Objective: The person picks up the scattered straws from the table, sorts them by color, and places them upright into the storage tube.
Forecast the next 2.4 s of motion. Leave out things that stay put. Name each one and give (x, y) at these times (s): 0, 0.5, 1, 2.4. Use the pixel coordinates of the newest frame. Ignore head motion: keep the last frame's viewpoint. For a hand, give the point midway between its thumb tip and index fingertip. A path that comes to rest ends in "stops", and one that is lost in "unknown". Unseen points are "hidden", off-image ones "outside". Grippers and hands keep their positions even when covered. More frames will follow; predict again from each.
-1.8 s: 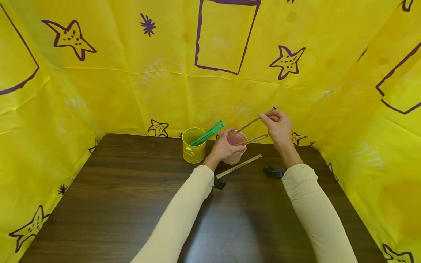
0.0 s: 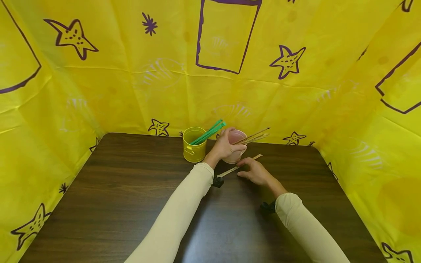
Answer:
brown paper-wrapped straw: (240, 166) (249, 174) (249, 174) (252, 133)
right hand: (236, 171) (241, 179) (247, 175) (253, 120)

